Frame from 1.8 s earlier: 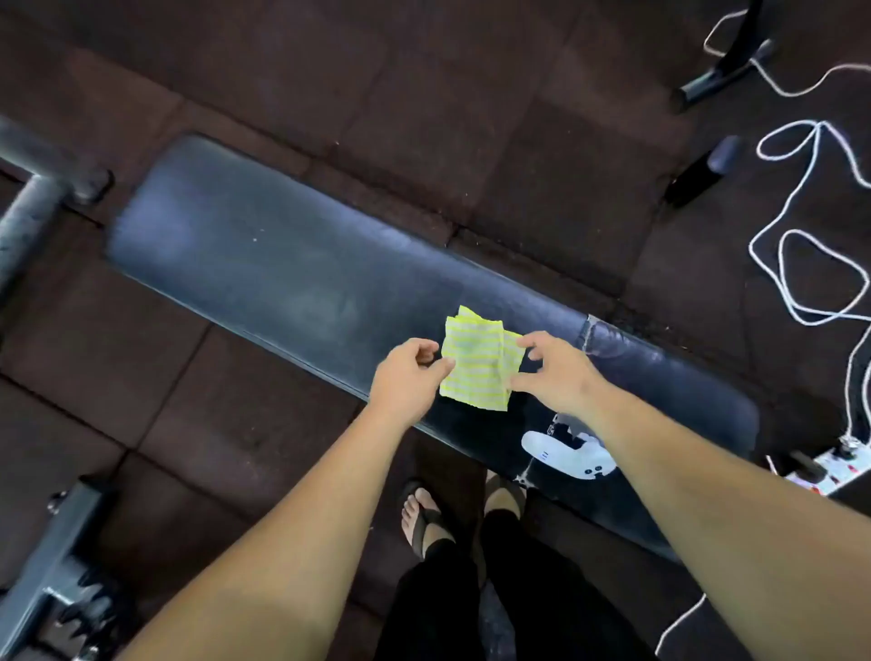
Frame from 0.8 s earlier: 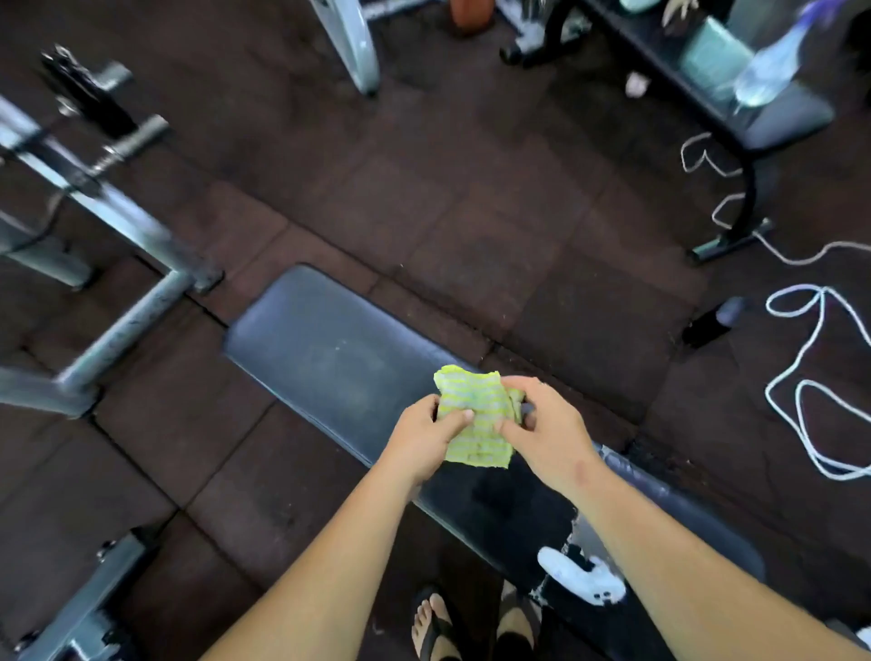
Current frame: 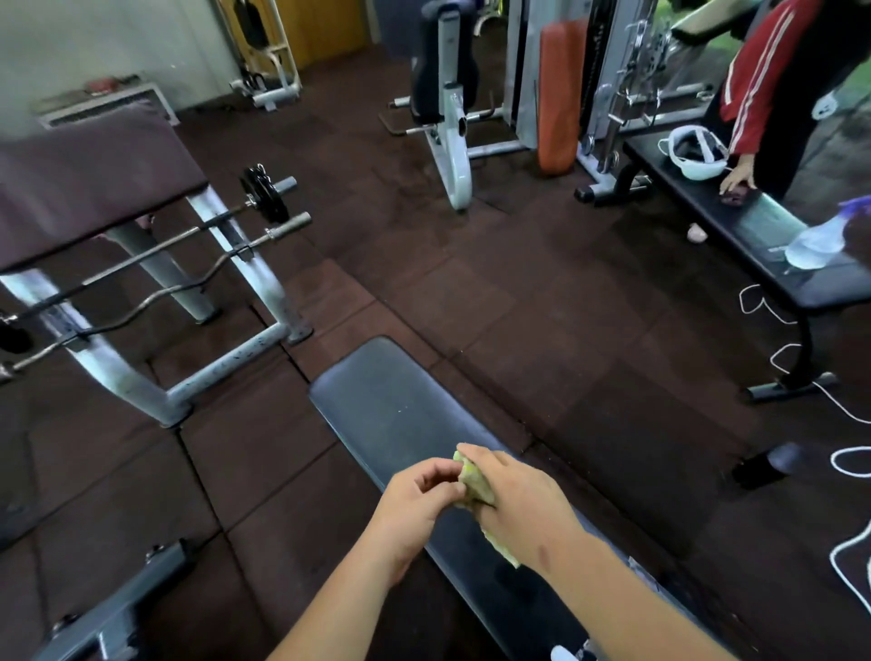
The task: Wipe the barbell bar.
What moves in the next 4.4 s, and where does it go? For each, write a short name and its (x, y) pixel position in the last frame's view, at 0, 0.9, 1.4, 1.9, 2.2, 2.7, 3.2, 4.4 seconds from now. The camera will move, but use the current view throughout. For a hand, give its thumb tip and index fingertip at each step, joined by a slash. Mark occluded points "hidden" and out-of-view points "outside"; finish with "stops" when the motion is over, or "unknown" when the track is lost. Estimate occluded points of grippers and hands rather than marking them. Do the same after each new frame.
yellow-green checked towel: (478, 492) (231, 417) (107, 350) (100, 266) (87, 244) (67, 219) (116, 238) (113, 270)
left hand: (460, 495)/(474, 479) (165, 441)/(155, 408) (45, 376)/(38, 358) (41, 284)/(30, 277) (35, 263)/(26, 258) (25, 237)/(22, 232) (88, 263)/(85, 260) (77, 292)/(70, 287)
right hand: (469, 493)/(458, 440) (215, 422)/(200, 380) (99, 355)/(87, 322) (92, 269)/(81, 243) (79, 249)/(80, 233) (64, 222)/(59, 210) (120, 244)/(112, 228) (109, 279)/(99, 269)

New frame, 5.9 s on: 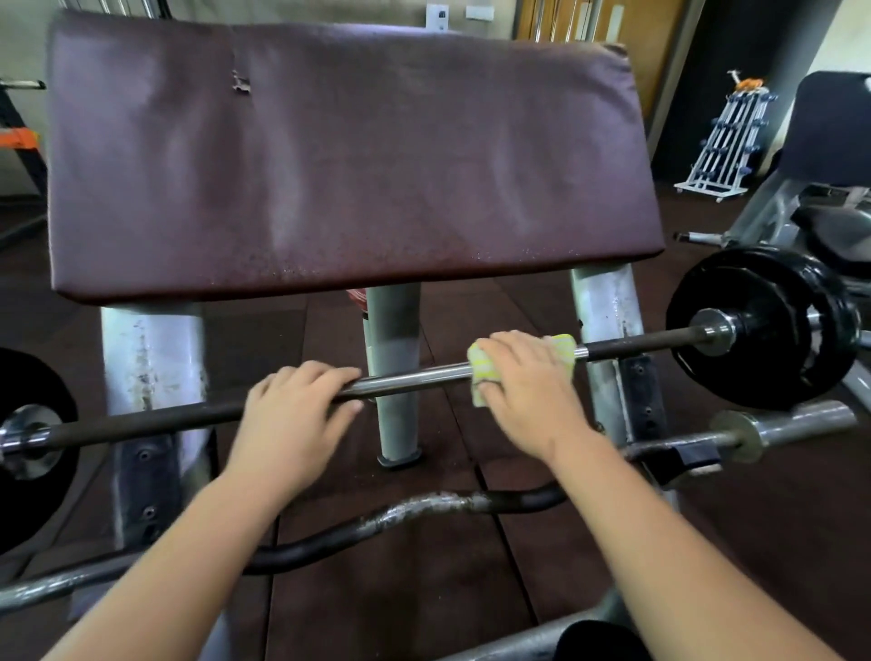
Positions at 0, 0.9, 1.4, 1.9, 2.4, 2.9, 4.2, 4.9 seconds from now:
yellow-green checked towel: (519, 364) (483, 368) (429, 376) (443, 371) (278, 403) (191, 410) (393, 381) (487, 372)
left hand: (363, 401)/(358, 373) (410, 386)/(421, 359) (333, 415)/(341, 373) (229, 431)/(241, 387) (128, 472)/(142, 409) (74, 474)/(87, 415) (308, 411)/(315, 374) (398, 400)/(392, 368)
right hand: (480, 384)/(478, 349) (460, 390)/(444, 355) (389, 407)/(381, 370) (410, 404)/(408, 364) (274, 434)/(246, 386) (135, 442)/(125, 417) (357, 406)/(353, 372) (457, 393)/(450, 356)

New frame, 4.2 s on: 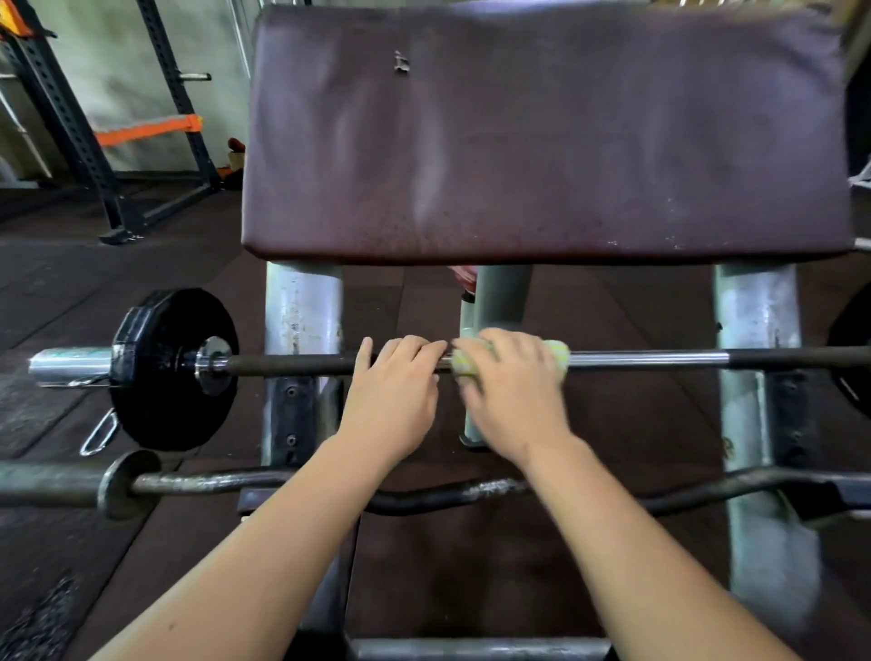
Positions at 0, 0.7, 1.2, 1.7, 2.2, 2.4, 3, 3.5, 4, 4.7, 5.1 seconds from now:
yellow-green checked towel: (509, 360) (608, 365) (656, 364) (576, 360) (534, 361) (414, 358) (403, 360) (386, 360) (333, 213) outside outside
left hand: (428, 376)/(436, 343) (513, 378)/(509, 347) (512, 382)/(512, 347) (472, 374)/(472, 341) (375, 378)/(371, 348) (349, 380)/(344, 353) (337, 376)/(337, 347) (343, 375)/(339, 343) (290, 225)/(283, 197) outside outside
right hand: (473, 379)/(470, 346) (574, 382)/(568, 343) (606, 361)/(608, 346) (532, 367)/(541, 344) (481, 371)/(490, 342) (381, 381)/(378, 344) (374, 381)/(368, 342) (366, 369)/(354, 338) (332, 204)/(322, 191) outside outside

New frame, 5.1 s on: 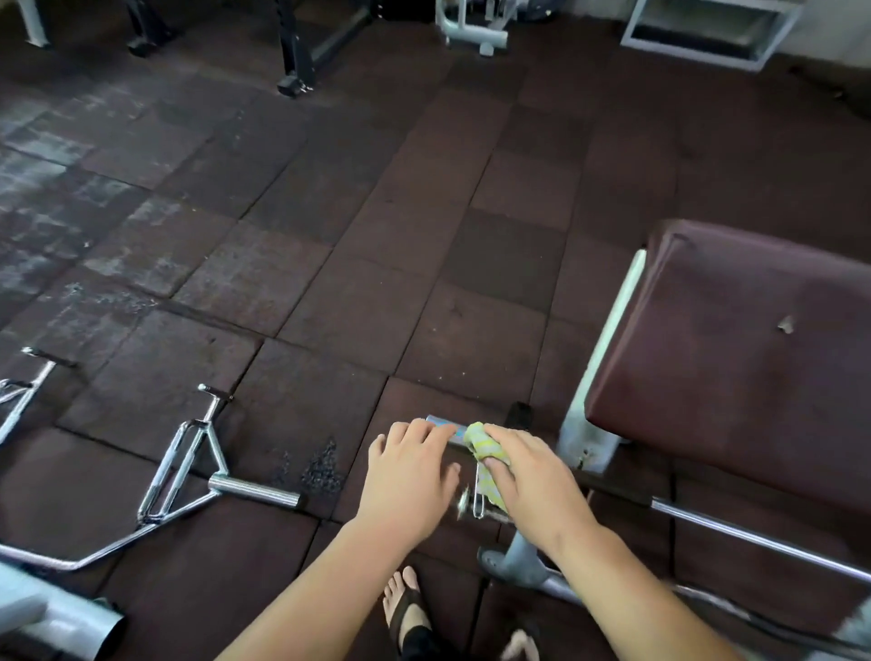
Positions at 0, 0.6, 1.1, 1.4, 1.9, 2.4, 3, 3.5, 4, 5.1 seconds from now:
yellow-green checked towel: (490, 461) (460, 430) (461, 430) (458, 427) (464, 432) (466, 430) (451, 420) (453, 424) (451, 422) (464, 432)
left hand: (456, 462)/(453, 425) (433, 439)/(431, 414) (420, 438)/(426, 410) (417, 439)/(422, 407) (415, 437)/(421, 407) (413, 440)/(422, 429) (410, 439)/(421, 430) (413, 438)/(423, 430) (415, 439)/(422, 433) (413, 437)/(424, 425)
right hand: (489, 459)/(482, 425) (447, 443)/(455, 405) (445, 430)/(452, 399) (456, 451)/(458, 403) (454, 432)/(466, 407) (458, 454)/(456, 404) (427, 436)/(432, 399) (427, 440)/(436, 405) (427, 444)/(431, 410) (431, 441)/(452, 407)

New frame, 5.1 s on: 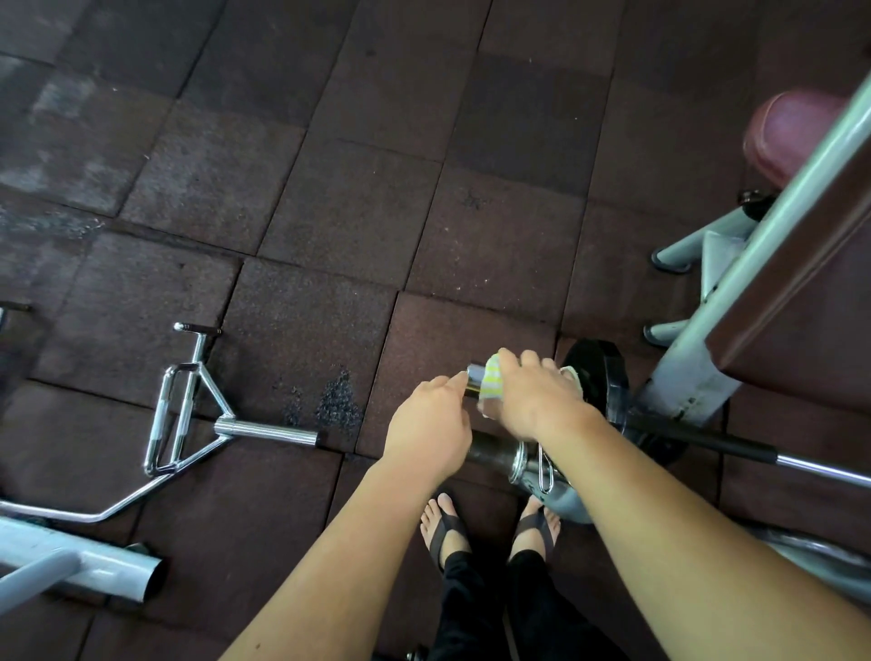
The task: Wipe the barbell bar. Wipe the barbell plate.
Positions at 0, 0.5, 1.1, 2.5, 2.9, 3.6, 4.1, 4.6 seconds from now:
yellow-green checked towel: (520, 383) (511, 377) (507, 385) hidden hidden hidden outside outside
right hand: (477, 399)/(498, 347) (470, 398)/(483, 346) (505, 403)/(498, 362) unknown

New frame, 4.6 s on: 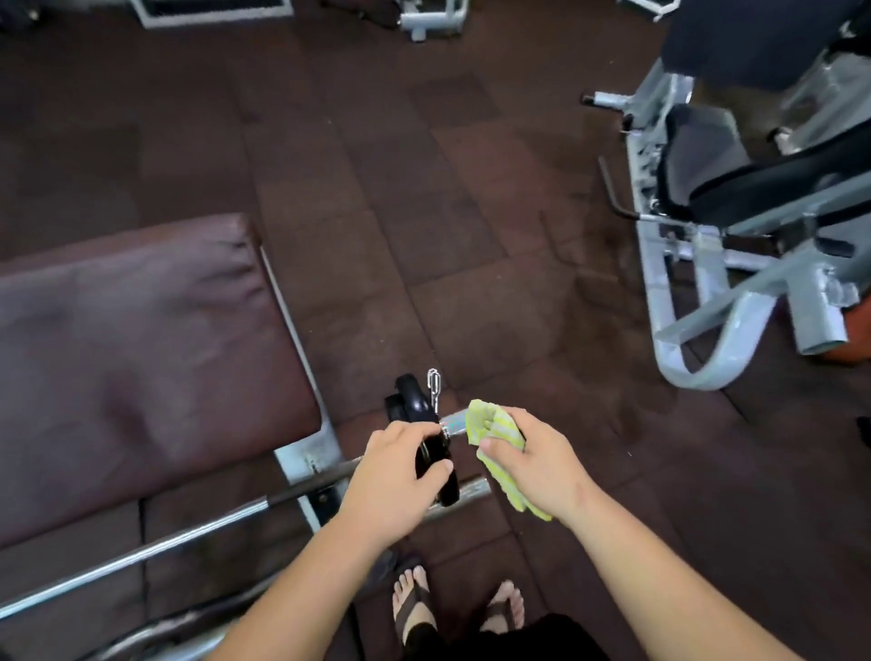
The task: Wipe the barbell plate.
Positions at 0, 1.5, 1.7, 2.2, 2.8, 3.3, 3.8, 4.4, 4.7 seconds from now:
yellow-green checked towel: (499, 447) (484, 411) (472, 411) (473, 411) (471, 419) (473, 419) (464, 421) (488, 432) (473, 421)
left hand: (445, 457)/(440, 421) (433, 431)/(431, 405) (434, 430)/(431, 403) (433, 431)/(432, 404) (435, 432)/(433, 405) (434, 431)/(433, 404) (435, 431)/(431, 405) (433, 444)/(424, 413) (432, 445)/(421, 410)
right hand: (483, 442)/(484, 415) (485, 426)/(475, 398) (453, 416)/(449, 400) (457, 422)/(449, 403) (475, 447)/(455, 407) (485, 445)/(463, 404) (471, 441)/(455, 413) (499, 433)/(483, 417) (485, 418)/(468, 397)

